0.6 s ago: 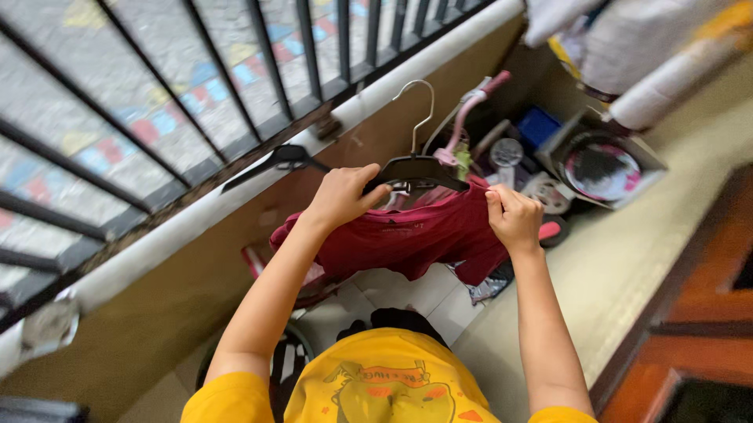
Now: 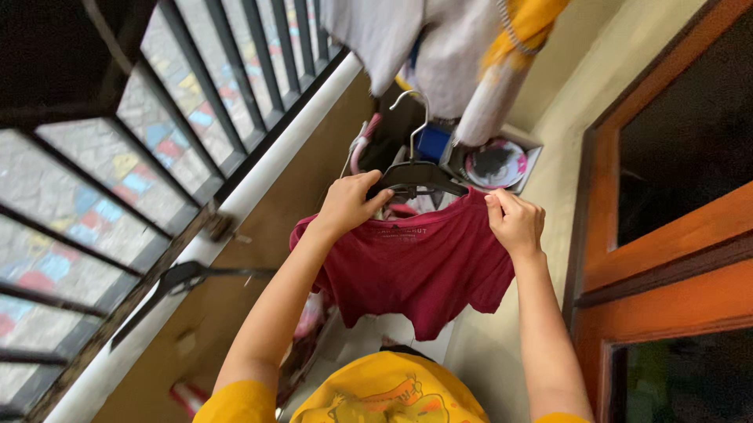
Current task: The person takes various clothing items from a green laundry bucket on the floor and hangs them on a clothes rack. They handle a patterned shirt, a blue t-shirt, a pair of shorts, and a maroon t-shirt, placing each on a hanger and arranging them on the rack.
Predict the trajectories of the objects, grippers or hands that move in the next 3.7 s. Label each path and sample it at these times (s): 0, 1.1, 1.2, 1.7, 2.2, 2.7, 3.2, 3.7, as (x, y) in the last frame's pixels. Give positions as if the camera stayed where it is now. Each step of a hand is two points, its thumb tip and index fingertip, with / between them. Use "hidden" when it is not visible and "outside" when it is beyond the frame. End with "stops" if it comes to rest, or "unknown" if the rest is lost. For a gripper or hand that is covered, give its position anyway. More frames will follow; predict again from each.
maroon t-shirt: (402, 268) (462, 27) outside outside outside outside stops
black hanger with metal hook: (415, 175) outside outside outside outside outside outside hidden
left hand: (391, 193)/(373, 188) outside outside outside outside outside outside (294, 97)/(258, 49)
right hand: (488, 192)/(494, 200) outside outside outside outside outside outside (311, 71)/(295, 28)

